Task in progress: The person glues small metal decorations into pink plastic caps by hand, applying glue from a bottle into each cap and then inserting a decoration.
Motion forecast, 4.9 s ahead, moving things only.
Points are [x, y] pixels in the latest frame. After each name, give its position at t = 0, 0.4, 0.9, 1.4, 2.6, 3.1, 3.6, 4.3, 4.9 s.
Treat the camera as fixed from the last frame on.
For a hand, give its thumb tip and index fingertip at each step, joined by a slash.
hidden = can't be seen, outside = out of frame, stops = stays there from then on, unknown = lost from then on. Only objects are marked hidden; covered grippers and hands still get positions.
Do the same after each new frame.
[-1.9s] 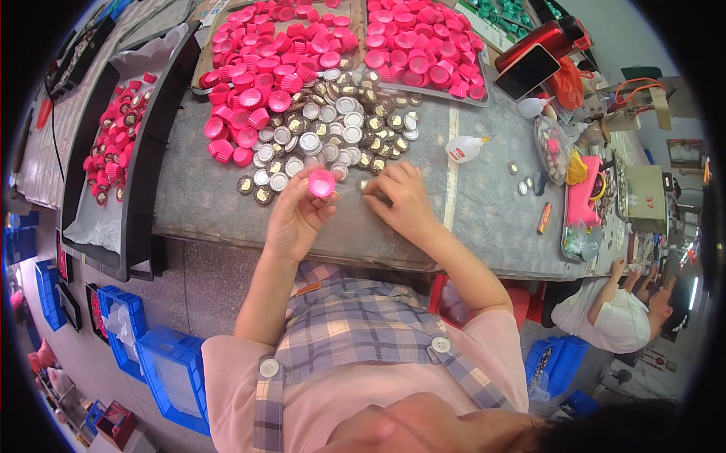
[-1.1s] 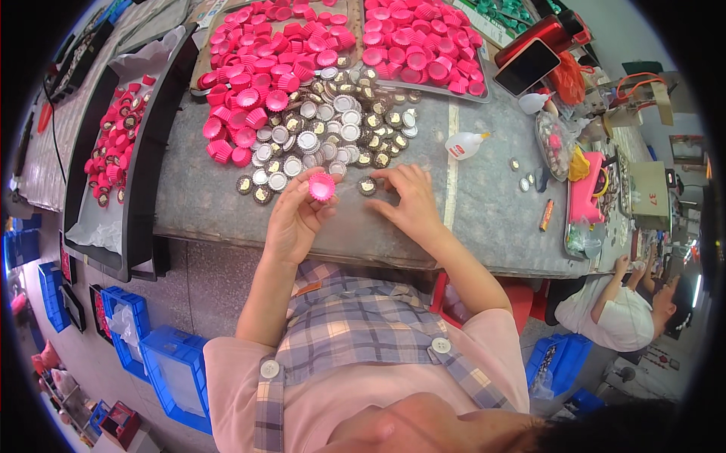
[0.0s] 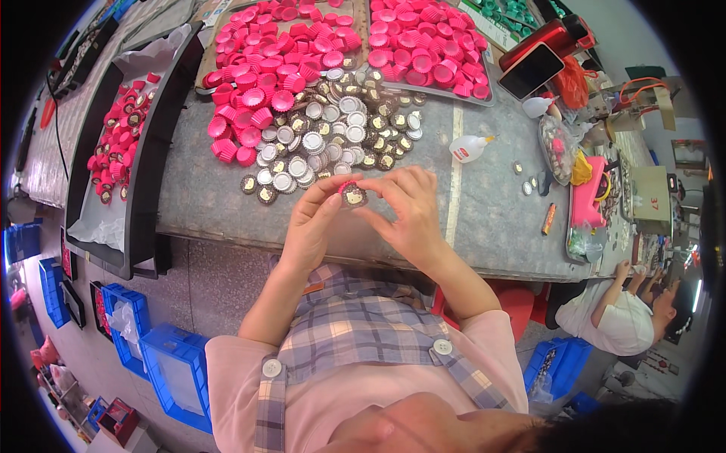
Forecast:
white glue bottle with yellow nozzle: [468, 148] [468, 148] [468, 148] [468, 148] [468, 148] [468, 148] [493, 157] [426, 183] [399, 189]
pink plastic cap: [246, 156] [246, 156] [246, 156] [246, 156] [246, 156] [239, 164] [318, 181] [330, 188] [329, 190]
left hand: [337, 195]/[349, 178] [345, 200]/[353, 175] [351, 197]/[354, 175] [348, 191]/[356, 174] [250, 156]/[238, 139] [243, 171]/[233, 146] [290, 176]/[310, 154] [319, 188]/[324, 168] [327, 194]/[327, 172]
right hand: [362, 211]/[367, 184] [365, 210]/[366, 188] [363, 199]/[359, 172] [359, 198]/[356, 174] [429, 149]/[426, 141] [491, 155]/[510, 142] [479, 157]/[486, 139] [424, 192]/[438, 163] [421, 196]/[408, 176]

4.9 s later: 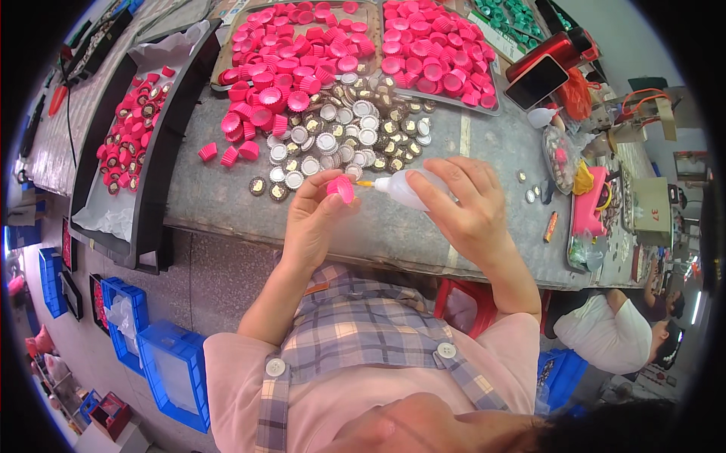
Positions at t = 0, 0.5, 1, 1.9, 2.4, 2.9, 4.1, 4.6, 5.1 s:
white glue bottle with yellow nozzle: [411, 189] [408, 188] [445, 178] [476, 155] stops
pink plastic cap: [341, 189] [343, 191] [332, 182] [321, 177] [335, 186] [351, 192] [363, 198] [360, 187] [360, 178]
small round metal decoration: hidden hidden hidden hidden [398, 187] [396, 185] [369, 199] [362, 190] [363, 177]
left hand: [339, 193]/[340, 172] [344, 195]/[343, 175] [339, 196]/[331, 174] [299, 178]/[326, 160] [324, 193]/[330, 167] [343, 200]/[342, 173] [361, 212]/[360, 184] [358, 191]/[362, 171] [359, 175]/[363, 158]
right hand: [431, 197]/[419, 178] [427, 196]/[415, 179] [451, 188]/[453, 165] [424, 176]/[432, 155] [409, 189]/[417, 178] [403, 197]/[408, 177] [377, 214]/[385, 190] [371, 200]/[377, 181] [366, 190]/[368, 177]

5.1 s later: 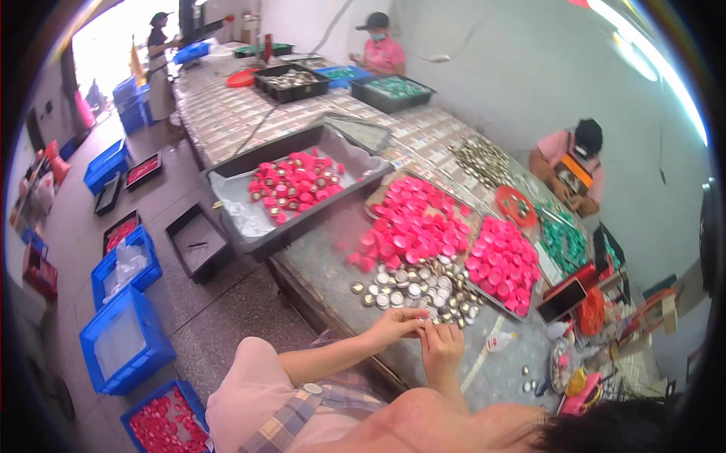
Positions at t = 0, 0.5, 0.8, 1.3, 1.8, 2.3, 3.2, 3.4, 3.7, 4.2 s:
white glue bottle with yellow nozzle: [498, 342] [498, 342] [498, 342] [498, 342] [498, 342] [498, 342] [498, 342] [498, 342] [495, 345] [471, 343]
pink plastic cap: [423, 320] [428, 329] [432, 333] [426, 325] hidden hidden hidden hidden hidden hidden
pink plastic cap: [341, 246] [341, 246] [341, 246] [341, 246] [341, 246] [356, 251] [429, 329] [416, 319] [422, 317] [422, 318]
left hand: [421, 320]/[427, 312] [426, 327]/[438, 317] [428, 334]/[439, 326] [424, 329]/[432, 320] [337, 196]/[328, 180] [357, 262]/[357, 243] [417, 320]/[424, 319] [406, 307]/[415, 308] [411, 313]/[418, 306] [411, 310]/[421, 316]
right hand: [422, 331]/[428, 322] [431, 327]/[431, 316] [428, 334]/[426, 324] [419, 331]/[424, 316] [418, 336]/[420, 325] [420, 337]/[421, 330] [422, 341]/[432, 324] [458, 342]/[475, 330] [490, 347]/[508, 338] [473, 345]/[487, 328]

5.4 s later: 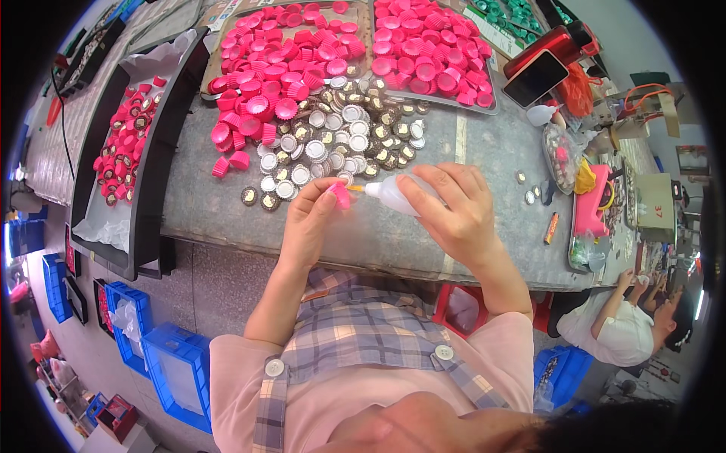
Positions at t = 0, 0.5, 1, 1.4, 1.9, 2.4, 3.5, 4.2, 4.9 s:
white glue bottle with yellow nozzle: [403, 195] [475, 163] stops
pink plastic cap: [339, 196] [325, 189] [286, 169] [281, 179] [327, 188] [345, 194] [357, 196] [354, 196] [362, 193]
small round metal decoration: hidden [345, 179] [345, 179] [345, 181] [382, 199] [382, 198] [361, 201] stops
left hand: [329, 190]/[343, 181] [330, 202]/[328, 174] [271, 172]/[290, 148] [266, 179]/[287, 156] [306, 182]/[333, 168] [321, 187]/[341, 177] [339, 195]/[354, 181] [355, 203]/[361, 179] [356, 203]/[362, 181]
right hand: [421, 202]/[410, 182] [466, 172]/[477, 158] [486, 165]/[510, 154] [352, 187]/[366, 178] [393, 210]/[402, 194] [388, 211]/[395, 188] [373, 215]/[374, 190] [375, 211]/[376, 192] [379, 214]/[371, 198]

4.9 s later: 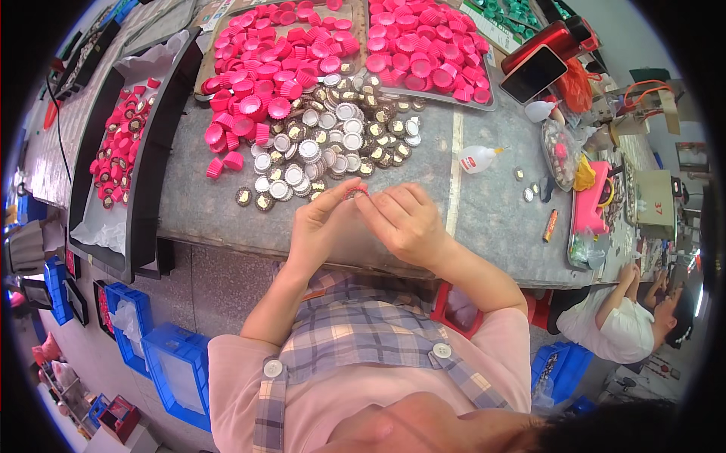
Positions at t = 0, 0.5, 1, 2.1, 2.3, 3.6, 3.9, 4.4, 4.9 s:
white glue bottle with yellow nozzle: [478, 159] [478, 159] [478, 159] [482, 158] [470, 167] [437, 181] [420, 188] [394, 200] [385, 199]
pink plastic cap: [214, 168] [214, 168] [214, 168] [233, 170] [320, 190] [335, 187] [326, 193] [320, 201] [323, 201]
left hand: [351, 202]/[356, 180] [350, 199]/[356, 179] [364, 192]/[368, 169] [240, 183]/[233, 167] [314, 201]/[317, 172] [310, 179]/[339, 164] [299, 180]/[336, 169] [299, 173]/[335, 185] [303, 173]/[338, 186]
right hand: [374, 214]/[365, 198] [365, 207]/[364, 171] [369, 188]/[361, 171] [470, 161]/[479, 144] [459, 173]/[462, 155] [421, 194]/[435, 170] [412, 202]/[425, 176] [409, 208]/[399, 184] [405, 204]/[390, 185]

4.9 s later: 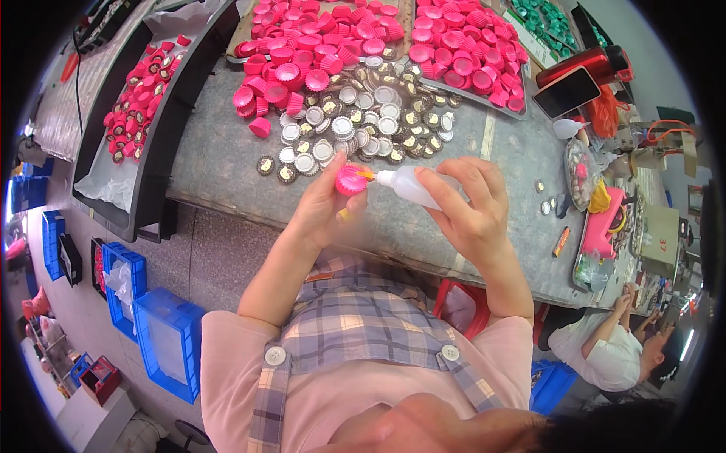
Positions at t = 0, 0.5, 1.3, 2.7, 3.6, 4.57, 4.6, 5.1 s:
white glue bottle with yellow nozzle: [417, 187] [421, 180] [487, 150] stops
pink plastic cap: [351, 180] [347, 177] [303, 135] [361, 180] [379, 187] [388, 188] stops
small round metal decoration: hidden hidden hidden [404, 188] [384, 190] stops
left hand: [333, 149]/[367, 168] [329, 145]/[358, 165] [281, 132]/[306, 114] [338, 166]/[362, 161] [360, 171]/[379, 165] [383, 196]/[393, 169] stops
right hand: [435, 196]/[426, 174] [435, 189]/[433, 167] [485, 153]/[499, 145] [408, 201]/[419, 184] [395, 207]/[402, 182] [393, 198]/[394, 170] [393, 198]/[390, 173] [388, 186]/[380, 173]

